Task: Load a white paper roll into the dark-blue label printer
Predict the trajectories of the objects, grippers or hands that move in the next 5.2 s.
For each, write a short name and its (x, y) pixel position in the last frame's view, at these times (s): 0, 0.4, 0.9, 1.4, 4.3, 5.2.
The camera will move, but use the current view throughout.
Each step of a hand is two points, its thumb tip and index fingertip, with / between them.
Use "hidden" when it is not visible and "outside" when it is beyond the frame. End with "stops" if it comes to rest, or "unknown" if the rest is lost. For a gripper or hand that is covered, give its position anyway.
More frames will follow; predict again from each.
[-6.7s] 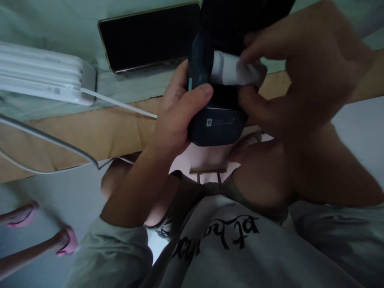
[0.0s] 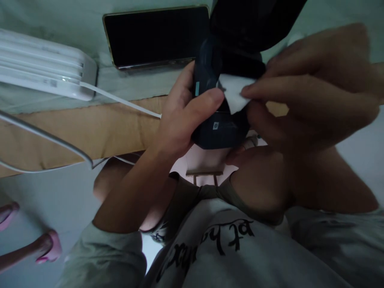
dark-blue label printer: (228, 92) (237, 93) (239, 94) (241, 85) (231, 88) (228, 90)
thicker white paper roll: (294, 39) (294, 39) (294, 39) (294, 39) (294, 39) (286, 58)
thinner white paper roll: (237, 90) (244, 100) (239, 131) (236, 133) hidden (352, 23)
left hand: (226, 85)/(221, 65) (230, 121)/(220, 41) unknown

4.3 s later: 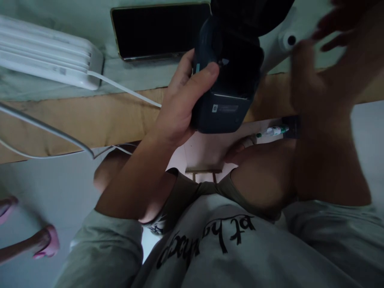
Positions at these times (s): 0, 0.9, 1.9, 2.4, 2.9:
thicker white paper roll: (281, 46) (281, 49) (248, 56) (236, 86) (236, 106)
left hand: (215, 57)/(216, 52) (215, 58)/(213, 54) (225, 70)/(220, 53) (231, 86)/(221, 56) (232, 93)/(224, 44)
right hand: (288, 57)/(320, 3) (275, 76)/(276, 29) (242, 81)/(246, 51) unknown

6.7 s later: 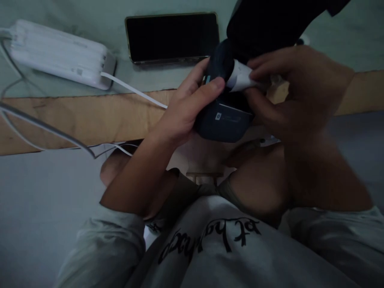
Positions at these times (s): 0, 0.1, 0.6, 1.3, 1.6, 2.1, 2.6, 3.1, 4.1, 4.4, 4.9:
dark-blue label printer: (229, 92) (227, 92) (232, 91) (234, 86) (237, 80) (234, 84) (233, 83) (235, 84) (234, 91) (230, 95) (235, 93)
thinner white paper roll: (245, 78) (237, 85) (240, 98) (231, 115) (233, 115) (232, 114) (229, 114) (227, 116) (243, 89) (238, 95) (252, 85)
left hand: (220, 72)/(231, 63) (221, 72)/(230, 64) (230, 115)/(227, 59) (224, 89)/(228, 65) (212, 65)/(229, 59) (198, 64)/(219, 72) (197, 61)/(211, 78) (199, 64)/(213, 80) (225, 74)/(227, 77) (221, 84)/(230, 77) (226, 78)/(228, 69)

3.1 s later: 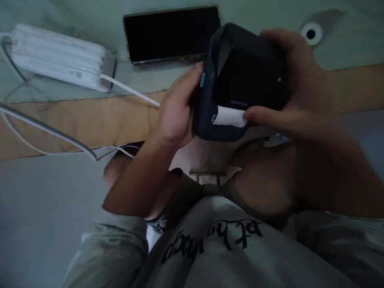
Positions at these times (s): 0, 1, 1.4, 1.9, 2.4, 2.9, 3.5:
dark-blue label printer: (239, 82) (238, 90) (233, 93) (239, 92) (230, 82) stops
thicker white paper roll: (310, 35) (310, 35) (310, 35) (310, 35) (310, 35) (310, 35) (282, 53)
thinner white paper roll: (230, 117) (249, 87) (242, 94) (258, 82) outside (373, 32) (373, 32)
left hand: (200, 62)/(215, 78) (228, 72)/(231, 75) (224, 82)/(233, 75) (229, 76)/(232, 66) (215, 68)/(217, 57) (215, 71)/(218, 57) (216, 68)/(218, 56)
right hand: (243, 127)/(261, 32) (283, 56)/(267, 61) (235, 102)/(236, 67) (243, 99)/(242, 54) outside (359, 48)/outside (272, 75)/(279, 30)

